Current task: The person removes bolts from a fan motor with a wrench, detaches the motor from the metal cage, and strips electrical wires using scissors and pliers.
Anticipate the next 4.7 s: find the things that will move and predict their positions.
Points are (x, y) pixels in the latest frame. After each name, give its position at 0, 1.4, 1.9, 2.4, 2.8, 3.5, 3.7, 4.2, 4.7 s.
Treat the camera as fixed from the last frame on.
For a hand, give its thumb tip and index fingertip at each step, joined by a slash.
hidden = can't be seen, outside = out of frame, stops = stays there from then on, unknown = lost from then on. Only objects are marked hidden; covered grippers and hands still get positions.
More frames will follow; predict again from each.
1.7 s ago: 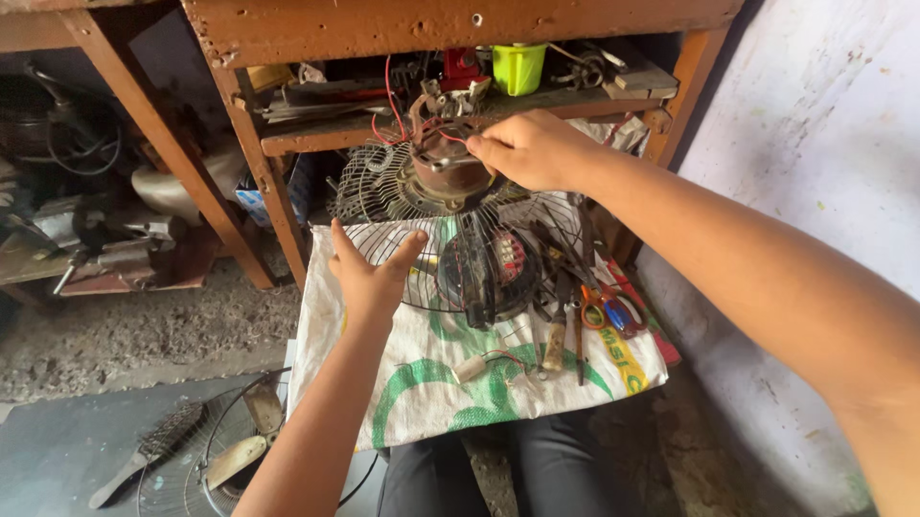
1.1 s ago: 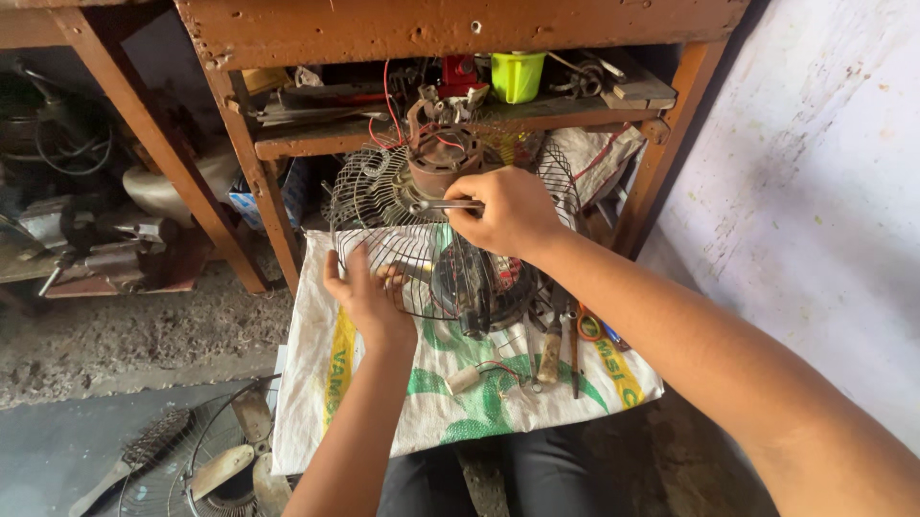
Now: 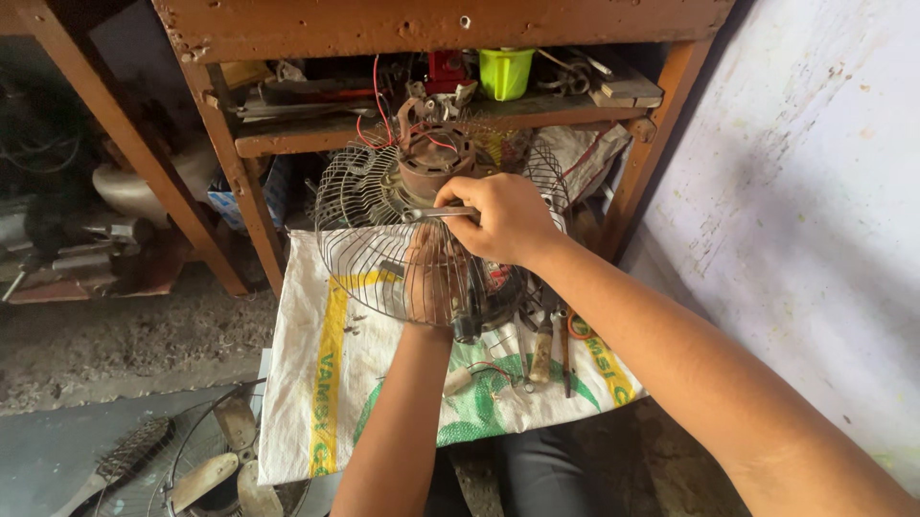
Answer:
silver ring wrench: (474, 213) (507, 244) (477, 198) (509, 241) (473, 212) (512, 238) (503, 252) (474, 200) (508, 250)
left hand: (435, 232)/(443, 220) (436, 227)/(442, 231) (430, 231)/(439, 235) stops
right hand: (446, 217)/(443, 207) (463, 216)/(469, 242) (466, 193)/(482, 211) (465, 214)/(479, 244) (468, 206)/(479, 220) (464, 213)/(476, 239) (457, 218)/(463, 245) (464, 192)/(479, 209) (463, 223)/(471, 248)

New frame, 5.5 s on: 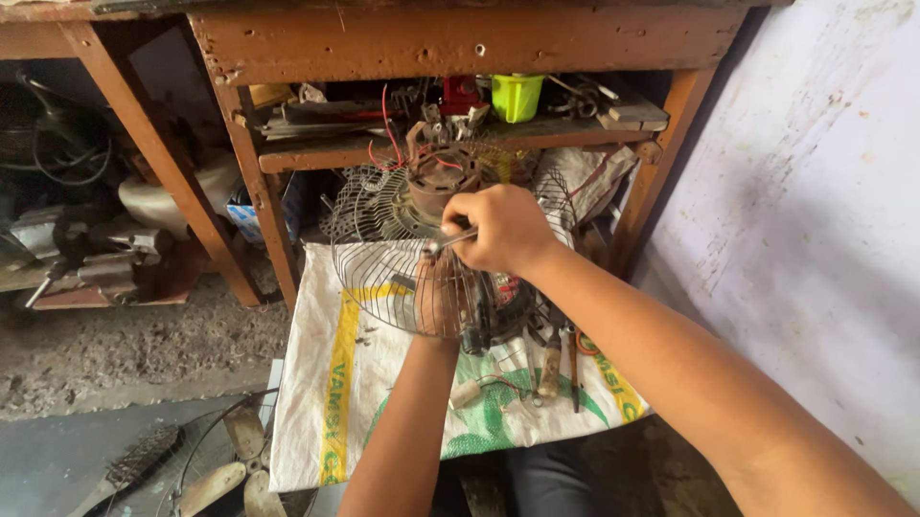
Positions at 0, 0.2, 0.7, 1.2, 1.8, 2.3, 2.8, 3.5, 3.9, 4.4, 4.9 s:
silver ring wrench: (471, 234) (479, 231) (486, 233) (485, 235) (485, 241) (487, 249) (483, 245) (495, 234) (494, 237) (517, 265) (488, 222)
left hand: (452, 238)/(457, 239) (452, 242)/(455, 242) (456, 245)/(456, 252) (458, 252)/(462, 252) (453, 261)/(455, 251) (456, 258)/(456, 253) (450, 261)/(456, 254) (446, 259)/(448, 254) (442, 259)/(452, 253) (451, 255)/(449, 253) (448, 256)/(447, 263)
right hand: (450, 228)/(452, 226) (456, 235)/(452, 230) (455, 231)/(462, 226) (455, 233)/(458, 227) (457, 237)/(459, 234) (458, 243)/(465, 236) (457, 239)/(457, 238) (486, 230)/(497, 247) (474, 232)/(489, 251) (475, 244)/(484, 267) (475, 214)/(483, 235)

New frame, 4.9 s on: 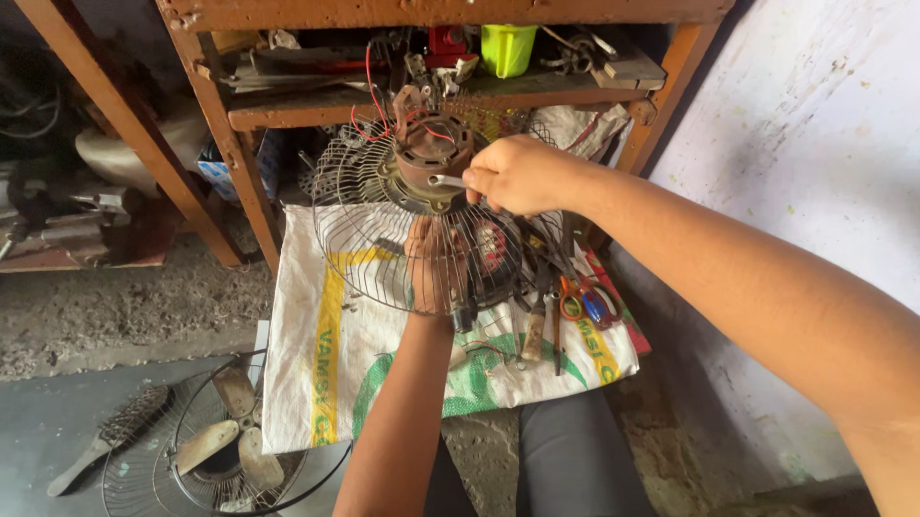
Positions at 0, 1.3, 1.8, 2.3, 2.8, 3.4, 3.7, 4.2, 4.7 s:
silver ring wrench: (482, 185) (508, 238) (479, 197) (517, 221) (486, 260) (515, 206) (513, 233) (500, 253) (517, 226)
right hand: (467, 177)/(476, 200) (464, 206)/(475, 231) (474, 192)/(496, 202) (467, 200)/(484, 226) (455, 220)/(458, 246) (470, 180)/(479, 209) (464, 206)/(478, 232) (462, 213)/(468, 240) (471, 207)/(489, 236)

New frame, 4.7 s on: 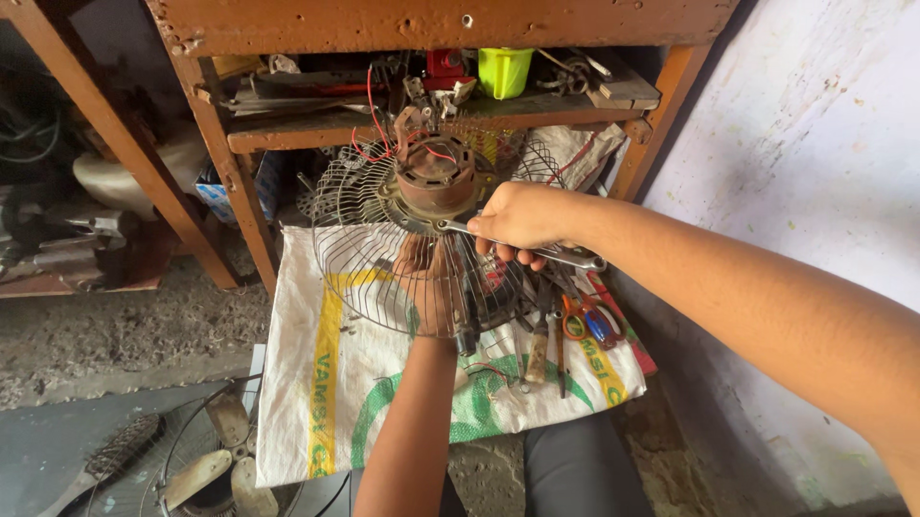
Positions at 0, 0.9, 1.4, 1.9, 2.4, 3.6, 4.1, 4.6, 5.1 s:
silver ring wrench: (517, 244) (520, 239) (504, 225) stops

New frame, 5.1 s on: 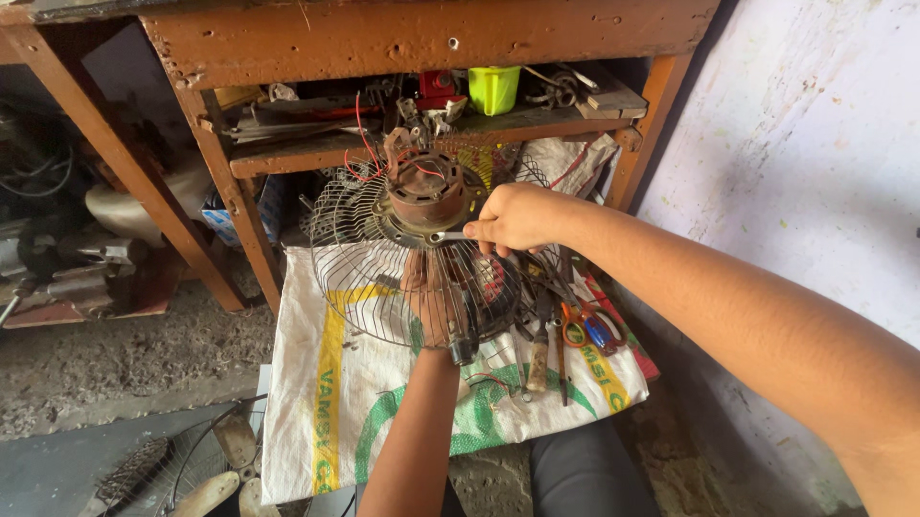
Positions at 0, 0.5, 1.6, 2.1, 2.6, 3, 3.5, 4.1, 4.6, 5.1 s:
silver ring wrench: (493, 236) (493, 237) (492, 238) (492, 238) (492, 240) (493, 242) (493, 243) (494, 241) (482, 212) (455, 220)
left hand: (436, 248)/(436, 239) (441, 256)/(425, 250) (443, 261)/(432, 244) (436, 254)/(445, 249) (429, 256)/(442, 250) (425, 260)/(437, 250) (433, 264)/(436, 251) (425, 264)/(437, 256) (446, 271)/(443, 258) (286, 304)/(287, 304)
right hand: (465, 233)/(489, 251) (466, 235)/(490, 254) (467, 236)/(491, 256) (467, 234)/(491, 256) (466, 238)/(492, 258) (466, 237)/(491, 259) (467, 240)/(490, 262) (469, 234)/(491, 257) (461, 244)/(460, 225) (442, 246)/(436, 236)

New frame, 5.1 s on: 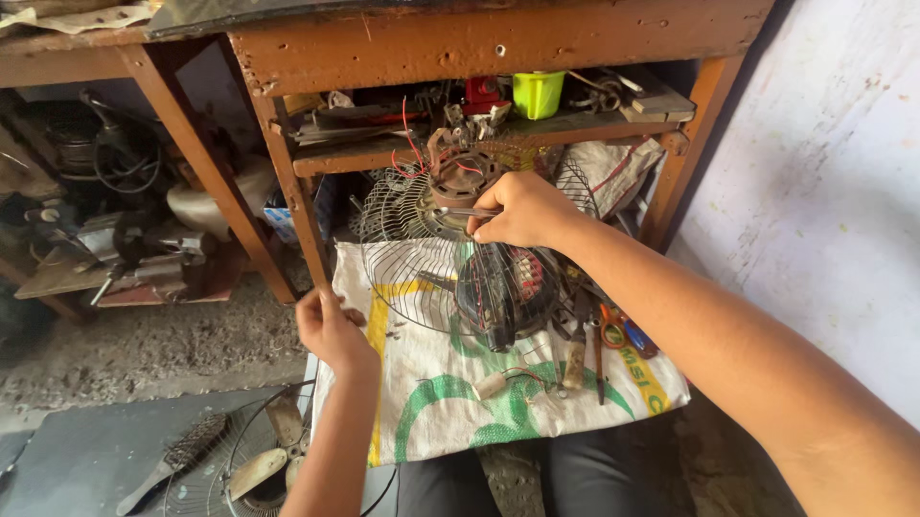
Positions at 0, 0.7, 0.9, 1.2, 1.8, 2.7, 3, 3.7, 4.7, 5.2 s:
silver ring wrench: (492, 213) (497, 213) (485, 210) (485, 218) (484, 217) (498, 211) (489, 217) (491, 215) (510, 221) (515, 215)
left hand: (333, 289)/(334, 290) (451, 223)/(446, 215) (450, 223)/(446, 212) (438, 230)/(441, 215) (436, 232)/(435, 215) (448, 220)/(453, 198) (442, 224)/(446, 205) (441, 220)/(441, 204) (445, 212)/(443, 205) (445, 213)/(444, 206)
right hand: (478, 237)/(473, 228) (475, 224)/(477, 205) (464, 209)/(466, 199) (454, 223)/(452, 205) (456, 226)/(447, 208) (467, 204)/(470, 187) (454, 212)/(461, 205) (465, 215)/(460, 201) (470, 215)/(466, 172) (472, 187)/(475, 162)

